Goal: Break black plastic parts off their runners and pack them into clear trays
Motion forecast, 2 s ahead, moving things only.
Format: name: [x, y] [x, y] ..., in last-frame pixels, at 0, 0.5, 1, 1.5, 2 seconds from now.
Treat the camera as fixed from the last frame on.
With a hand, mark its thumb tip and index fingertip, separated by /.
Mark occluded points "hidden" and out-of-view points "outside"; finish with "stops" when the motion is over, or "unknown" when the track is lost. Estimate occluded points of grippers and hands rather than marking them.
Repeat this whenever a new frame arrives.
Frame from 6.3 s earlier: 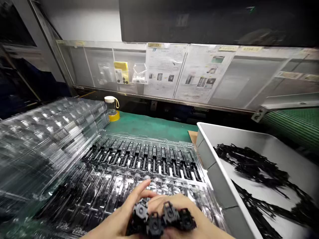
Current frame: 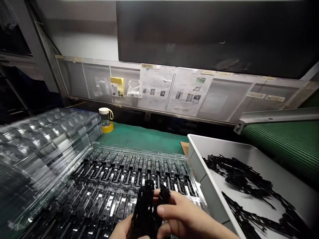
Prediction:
bunch of black plastic parts: [149, 211] [153, 216] [154, 227] [155, 231] outside
right hand: [159, 210]/[150, 201] [156, 195]/[155, 205] [156, 199]/[154, 208] [156, 201]/[147, 206] outside

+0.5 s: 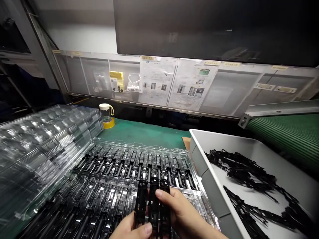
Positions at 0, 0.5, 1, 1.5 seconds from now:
bunch of black plastic parts: [153, 209] [154, 220] [155, 224] [170, 235]
right hand: [157, 189]/[155, 199] [156, 192]/[154, 201] [156, 194]/[147, 200] outside/[145, 235]

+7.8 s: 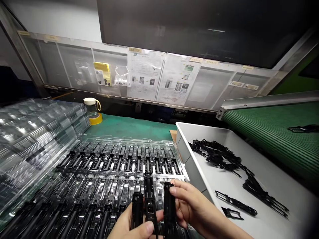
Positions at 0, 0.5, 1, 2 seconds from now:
bunch of black plastic parts: [152, 209] [153, 211] [155, 216] [155, 231]
right hand: [170, 186]/[173, 193] [165, 185]/[167, 195] [155, 204]/[153, 212] [152, 208]/[152, 217]

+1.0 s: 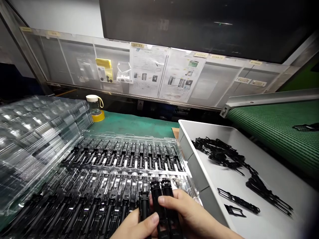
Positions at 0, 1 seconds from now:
bunch of black plastic parts: [159, 211] [158, 225]
left hand: [157, 211]/[165, 203] [159, 213]/[166, 209]

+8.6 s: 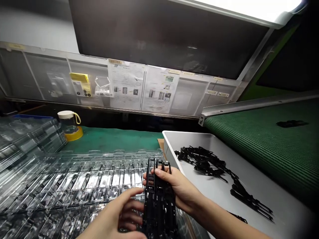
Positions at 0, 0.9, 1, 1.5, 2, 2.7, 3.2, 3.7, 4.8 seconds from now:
bunch of black plastic parts: [159, 199] [164, 172] [161, 171] [160, 173] [161, 179] [161, 179] [161, 179] [161, 179] hidden
bunch of black plastic parts: hidden hidden hidden hidden [226, 227] [220, 230] [203, 198] [209, 199] [78, 205]
left hand: [145, 238]/[145, 194] [149, 203]/[154, 186] [152, 214]/[158, 188] [153, 215]/[157, 193] [154, 213]/[156, 193] [151, 215]/[157, 192] [147, 212]/[156, 192] unknown
right hand: [156, 171]/[154, 174] [160, 151]/[159, 146] [158, 155]/[160, 143] [155, 159]/[154, 146] [187, 161]/[182, 155] [229, 236]/[216, 220] [190, 190]/[189, 191] [198, 188]/[194, 180] [125, 172]/[120, 162]

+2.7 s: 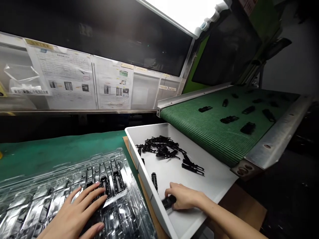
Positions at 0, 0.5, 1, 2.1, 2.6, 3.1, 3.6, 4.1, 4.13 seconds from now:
bunch of black plastic parts: [169, 201] [157, 181] [157, 181] hidden hidden outside [14, 238] outside outside
right hand: [177, 201]/[169, 193] [150, 177]/[149, 179] [153, 173]/[152, 167] [44, 196]/[40, 185] [34, 215]/[37, 209] [36, 205]/[46, 205] [73, 175]/[68, 182] [53, 197]/[57, 188] [52, 198]/[57, 189]

